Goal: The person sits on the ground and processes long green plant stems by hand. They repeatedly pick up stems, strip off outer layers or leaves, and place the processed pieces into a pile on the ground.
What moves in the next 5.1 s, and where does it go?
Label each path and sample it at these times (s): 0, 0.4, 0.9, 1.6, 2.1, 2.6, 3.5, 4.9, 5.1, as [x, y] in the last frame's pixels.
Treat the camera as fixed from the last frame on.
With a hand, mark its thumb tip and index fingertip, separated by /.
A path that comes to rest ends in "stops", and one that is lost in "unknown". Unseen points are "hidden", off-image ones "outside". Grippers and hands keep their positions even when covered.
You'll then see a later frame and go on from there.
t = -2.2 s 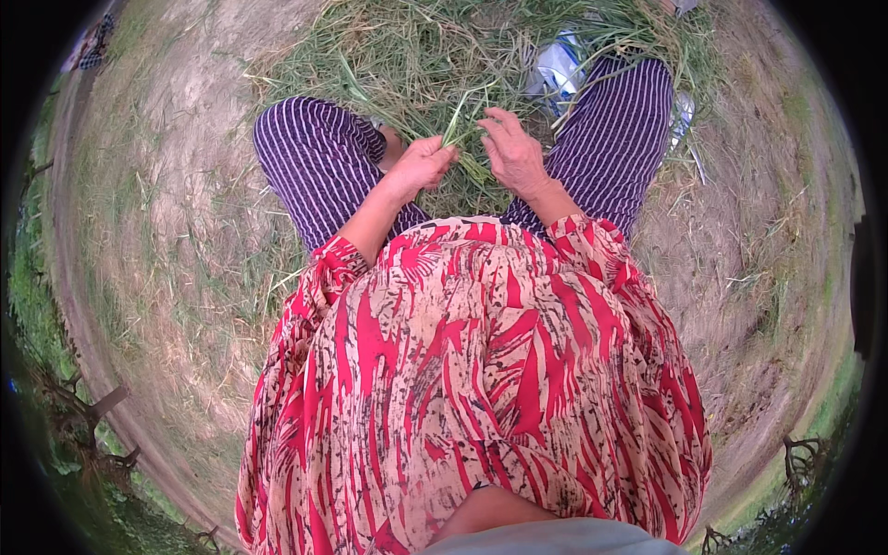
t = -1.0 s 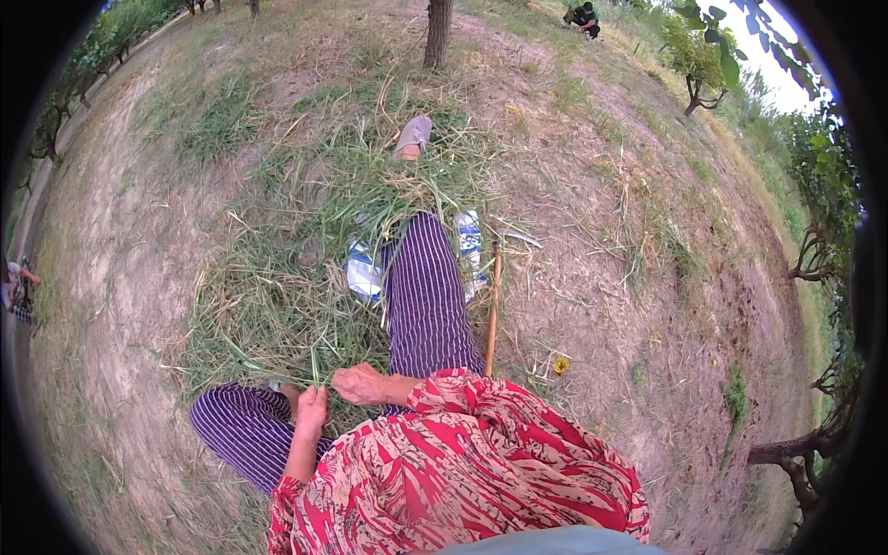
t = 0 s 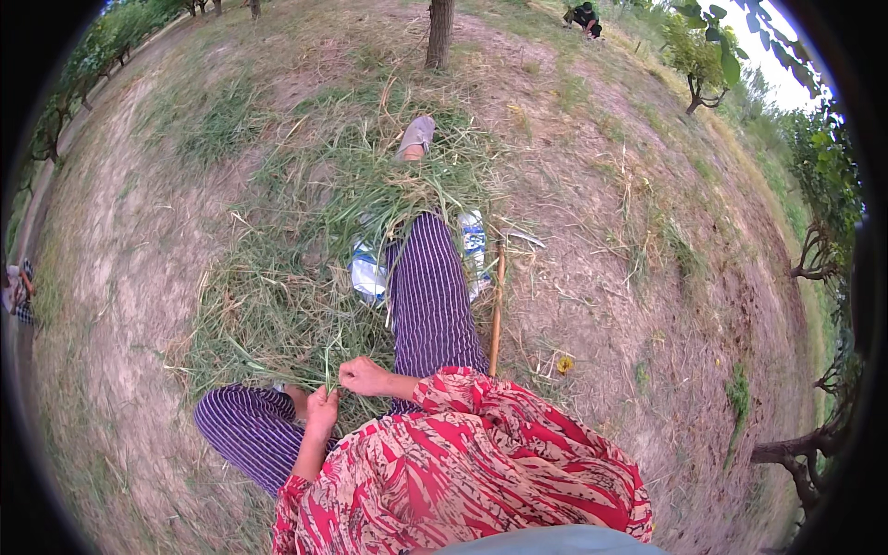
right hand: [346, 381]/[347, 384] [347, 378]/[350, 379] [346, 394]/[348, 395] [352, 381]/[353, 377] [353, 371]/[345, 356] [349, 372]/[349, 370] [351, 367]/[342, 365] [352, 375]/[356, 375] [350, 377]/[353, 378]

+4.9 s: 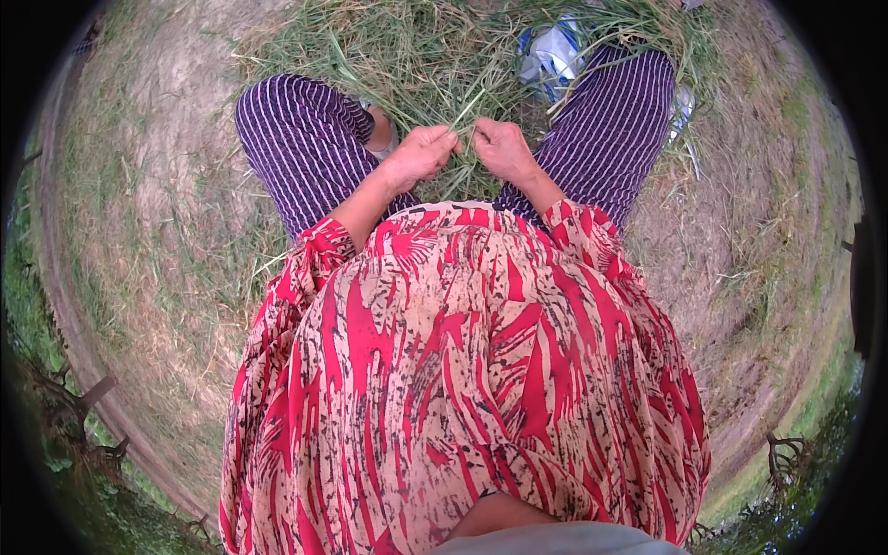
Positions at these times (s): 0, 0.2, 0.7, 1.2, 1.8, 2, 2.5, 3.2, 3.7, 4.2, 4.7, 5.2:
first bunch of green stems: [459, 125] [450, 121] [452, 122] [465, 131] [459, 126] [458, 124] [434, 112] [443, 124] [453, 132] [473, 161] [460, 145] [449, 131]
left hand: [455, 134]/[457, 151] [446, 126]/[449, 142] [449, 128]/[449, 145] [463, 138]/[462, 156] [459, 133]/[455, 151] [461, 137]/[457, 156] [437, 122]/[435, 141] [443, 132]/[439, 150] [460, 152]/[450, 170] [476, 176]/[462, 195] [460, 157]/[448, 179] [451, 151]/[441, 176]
right hand: [476, 137]/[479, 139] [474, 137]/[476, 139] [474, 139]/[479, 143] [471, 143]/[476, 145] [477, 136]/[475, 145] [475, 142]/[478, 147] [489, 141]/[493, 130] [499, 114]/[496, 113] [497, 125]/[503, 130] [495, 125]/[495, 130] [494, 120]/[498, 128] [486, 114]/[497, 129]

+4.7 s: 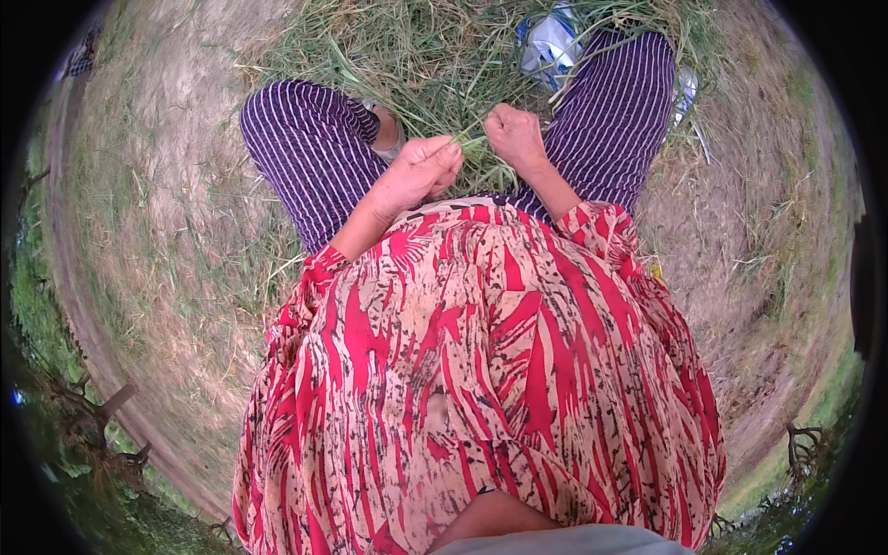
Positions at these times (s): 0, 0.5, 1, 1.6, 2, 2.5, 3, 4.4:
first bunch of green stems: [462, 140] [448, 126] [389, 107] [471, 100] [440, 99] [404, 98] [414, 99] [427, 102]
left hand: [461, 151]/[452, 175] [451, 146]/[443, 172] [397, 112]/[410, 123] [422, 99]/[437, 90] [457, 126]/[467, 130] [428, 100]/[440, 96] [405, 88]/[423, 82] [438, 112]/[442, 90]
right hand: [496, 113]/[501, 121] [486, 107]/[499, 122] [505, 102]/[508, 90] [479, 115]/[469, 123] [502, 71]/[479, 73] [450, 144]/[444, 150] [461, 144]/[456, 155] [444, 165]/[440, 166]

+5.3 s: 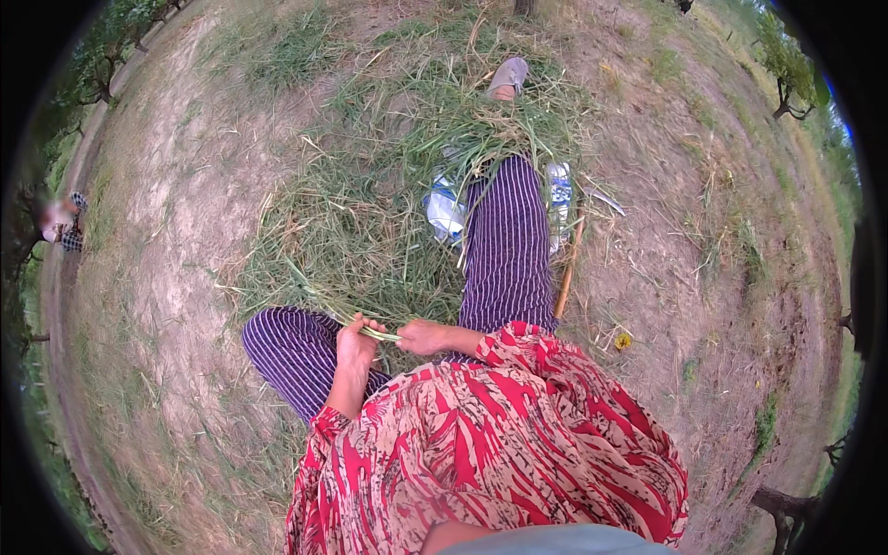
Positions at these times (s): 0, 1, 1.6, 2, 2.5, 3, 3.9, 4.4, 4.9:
first bunch of green stems: [347, 319] [334, 320] [405, 291] [344, 308] [422, 205] [452, 199] stops
second bunch of green stems: hidden hidden hidden hidden hidden hidden [436, 282] [408, 276] [424, 270]
left hand: [360, 315]/[362, 312] [310, 308]/[319, 308] [399, 316]/[399, 319] [328, 313]/[347, 309] [427, 321]/[425, 304] [448, 316]/[445, 306] [403, 269]/[398, 265] [419, 304]/[421, 292] [411, 312]/[404, 296]
right hand: [398, 344]/[406, 343] [381, 335]/[390, 333] [385, 354]/[387, 353] [384, 333]/[393, 333] [510, 177]/[498, 177] [433, 337]/[430, 312] [422, 268]/[420, 264] [412, 271]/[401, 262] [415, 301]/[410, 294]

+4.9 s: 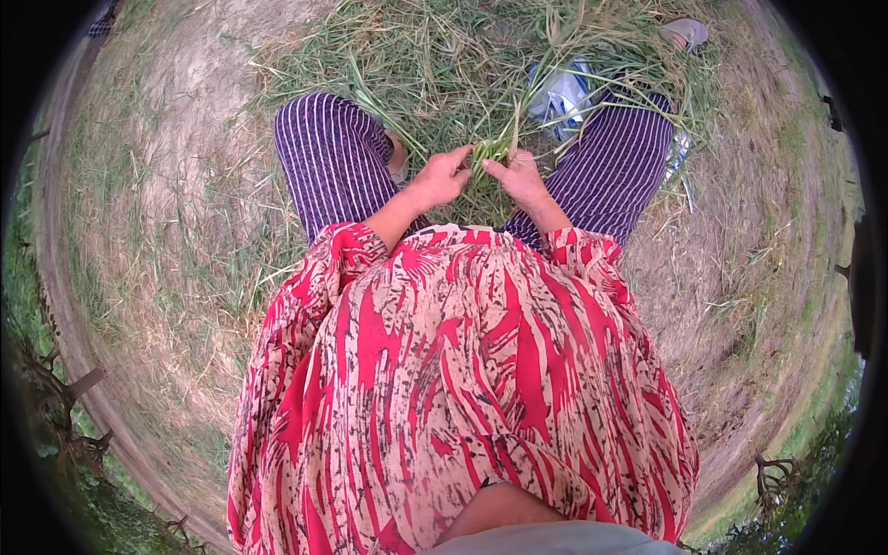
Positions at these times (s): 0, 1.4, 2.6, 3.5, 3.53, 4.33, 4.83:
second bunch of green stems: [508, 139] [475, 146] [430, 135] [418, 126] [418, 127] [407, 144] [522, 113]
left hand: [469, 171]/[469, 151] [461, 161]/[465, 154] [429, 117]/[440, 114] [433, 122]/[441, 125] [435, 124]/[443, 128] [431, 142]/[436, 145] [433, 131]/[446, 137]
right hand: [483, 163]/[479, 153] [507, 147]/[506, 141] [485, 166]/[491, 151] [487, 168]/[500, 139] [479, 167]/[494, 133] [461, 215]/[463, 212] [501, 134]/[493, 138]

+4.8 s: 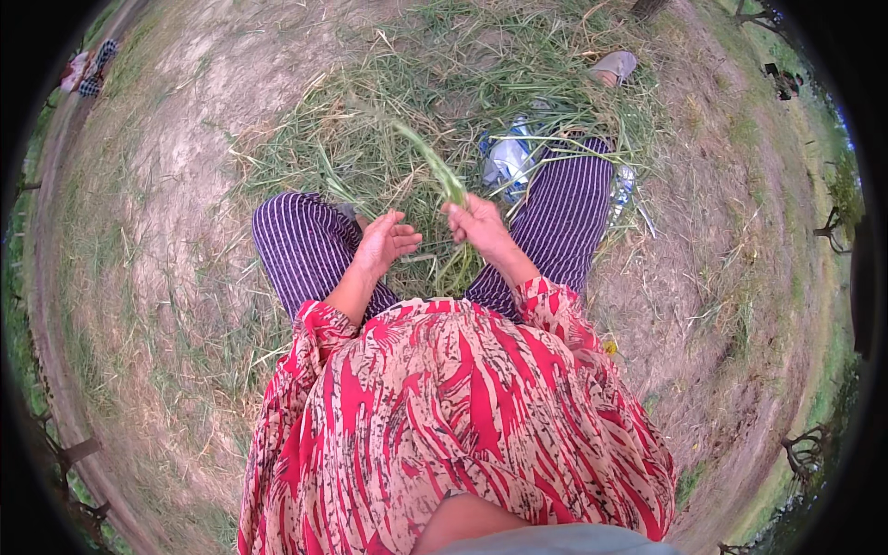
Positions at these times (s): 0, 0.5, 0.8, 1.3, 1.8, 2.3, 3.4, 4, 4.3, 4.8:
second bunch of green stems: [452, 191] [592, 99] [578, 113] stops
tuft of loose grass: hidden hidden hidden hidden hidden [470, 129] [488, 141] hidden hidden hidden
left hand: [392, 211]/[404, 215] [409, 220]/[414, 223] [425, 244]/[424, 244] [458, 253]/[458, 244] [504, 267]/[505, 253] [514, 278]/[513, 251] [535, 244]/[527, 234] [493, 201]/[494, 183] [375, 126]/[368, 107] [328, 209]/[295, 225]
right hand: [450, 206]/[443, 211] [571, 115]/[590, 110] [434, 285]/[433, 277] [455, 286]/[453, 274] [442, 267]/[438, 248] [465, 159]/[482, 126] [492, 185]/[493, 177] [669, 273]/[694, 246] [662, 323]/[666, 326] [643, 341]/[643, 346]

